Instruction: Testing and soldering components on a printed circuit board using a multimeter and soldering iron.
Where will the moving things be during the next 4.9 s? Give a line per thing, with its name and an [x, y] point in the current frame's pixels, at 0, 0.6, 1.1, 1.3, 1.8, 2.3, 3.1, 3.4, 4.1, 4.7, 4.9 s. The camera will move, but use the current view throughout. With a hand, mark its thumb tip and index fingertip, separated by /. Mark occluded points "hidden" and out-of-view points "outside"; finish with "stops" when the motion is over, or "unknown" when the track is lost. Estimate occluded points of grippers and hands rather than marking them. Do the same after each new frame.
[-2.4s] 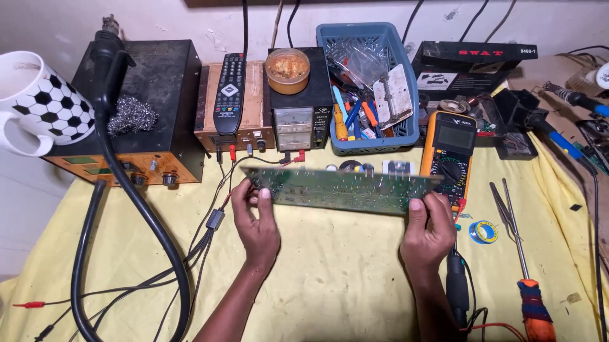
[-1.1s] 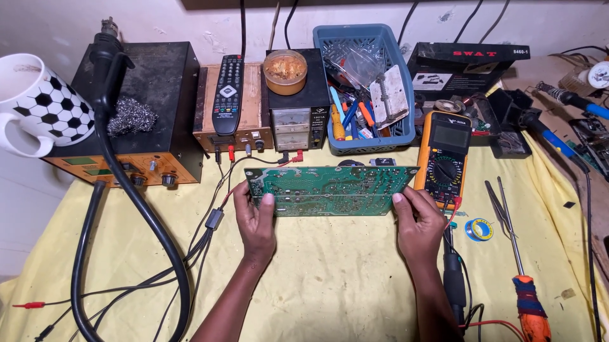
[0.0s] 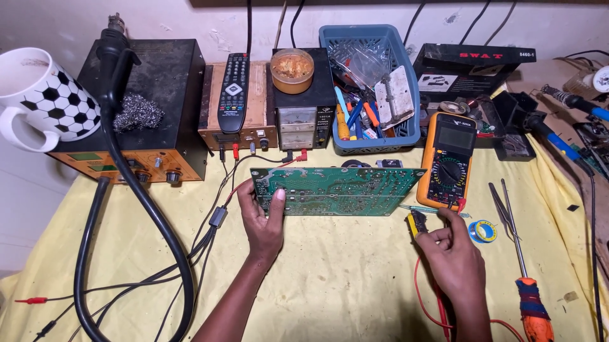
green and beige printed circuit board: [336, 191] [336, 191] [336, 193] [337, 193] [339, 203] [344, 220] [334, 214] [337, 213] stops
small black transformer with yellow tape and copper windings: [417, 224] [447, 220] [470, 209] [440, 216] [423, 216] [446, 218] [434, 223] [432, 222] [436, 226] [411, 211] [408, 212]
left hand: [279, 193]/[264, 181] [278, 193]/[263, 180] [274, 194]/[262, 185] [261, 194]/[264, 189] [247, 186]/[264, 182] [245, 192]/[242, 172] [263, 187]/[289, 178] [271, 186]/[295, 180] [286, 195]/[305, 190] [288, 189]/[305, 188] [289, 190]/[307, 187]
right hand: [423, 235]/[438, 214] [465, 229]/[447, 211] [463, 200]/[452, 184] [432, 203]/[425, 185] [412, 209]/[408, 206] [424, 211]/[418, 203] [407, 215]/[410, 198] [409, 213]/[413, 196] [422, 206]/[435, 197] [396, 225]/[415, 182] [398, 228]/[414, 181]

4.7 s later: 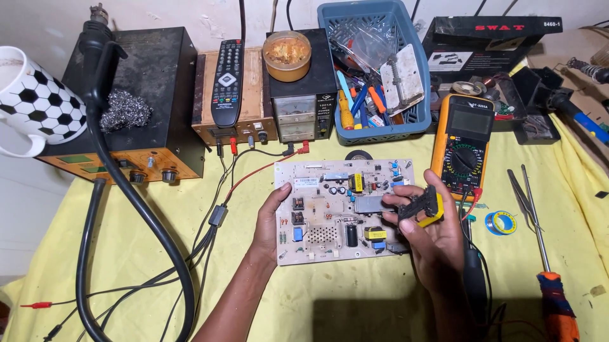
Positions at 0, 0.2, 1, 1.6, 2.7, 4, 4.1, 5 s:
small black transformer with yellow tape and copper windings: [422, 207] [419, 208] [418, 213] [435, 190] [417, 200] [424, 207] [425, 211] [399, 215]
right hand: [406, 223]/[426, 174] [408, 227]/[425, 173] [399, 226]/[421, 196] [426, 222]/[453, 180] [451, 204]/[421, 176] [465, 209]/[423, 179] [470, 212]/[424, 184] [421, 236]/[397, 195]

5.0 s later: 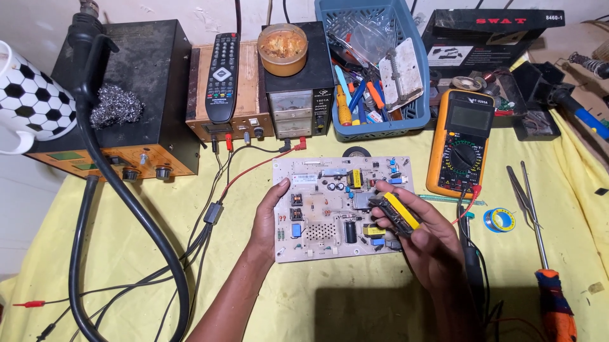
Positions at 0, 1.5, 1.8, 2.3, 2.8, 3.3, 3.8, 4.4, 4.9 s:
small black transformer with yellow tape and copper windings: [396, 214] [394, 209] [366, 218] [321, 232] stops
right hand: [418, 235]/[394, 192] [416, 212]/[393, 181] [371, 236]/[371, 197] [328, 244]/[319, 221] stops

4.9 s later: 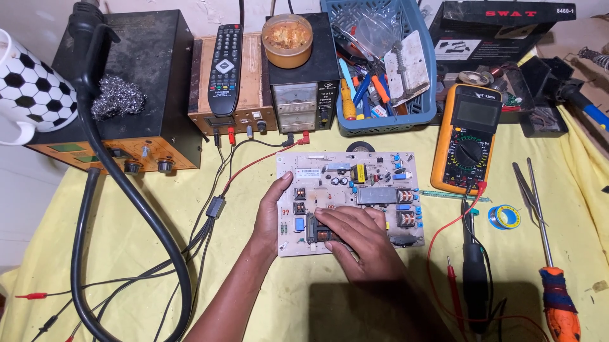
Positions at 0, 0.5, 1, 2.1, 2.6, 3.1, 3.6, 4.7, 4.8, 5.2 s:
right hand: [330, 241]/[319, 215] [329, 241]/[319, 216] [329, 240]/[318, 215] [330, 241]/[324, 216] [331, 239]/[323, 215] [328, 240]/[324, 215] [374, 223]/[351, 213] [338, 234]/[334, 219] stops

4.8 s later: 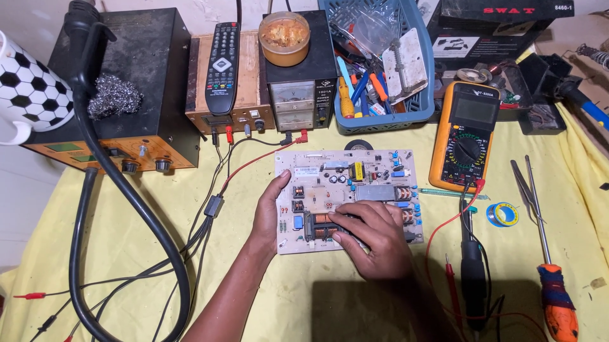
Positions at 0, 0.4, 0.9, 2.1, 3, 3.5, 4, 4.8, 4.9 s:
right hand: [335, 233]/[331, 218] [335, 231]/[329, 215] [322, 236]/[320, 220] [334, 229]/[329, 221] [324, 233]/[325, 214] stops

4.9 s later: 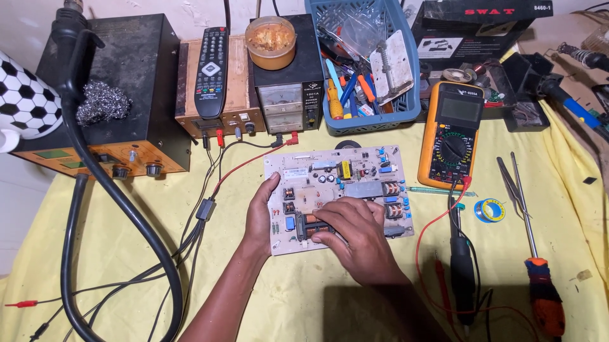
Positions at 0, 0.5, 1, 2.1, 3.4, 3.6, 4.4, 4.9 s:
green and beige printed circuit board: [338, 199] [338, 199] [338, 200] [345, 205] [378, 226] [370, 235] [352, 225] [350, 228]
small black transformer with yellow tape and copper windings: [313, 224] [313, 224] [313, 225] [327, 228] hidden hidden hidden hidden
left hand: [279, 175]/[307, 174] [278, 175]/[305, 172] [278, 174]/[307, 173] [280, 177]/[316, 171] [252, 172]/[285, 156] [263, 178]/[297, 163] [295, 192]/[288, 163] [292, 197]/[291, 171]
right hand: [314, 237]/[314, 217] [312, 236]/[313, 217] [313, 235]/[314, 215] [342, 236]/[326, 217] [372, 190]/[336, 181] [349, 198]/[325, 192] [328, 195]/[314, 179] [327, 199]/[322, 188]

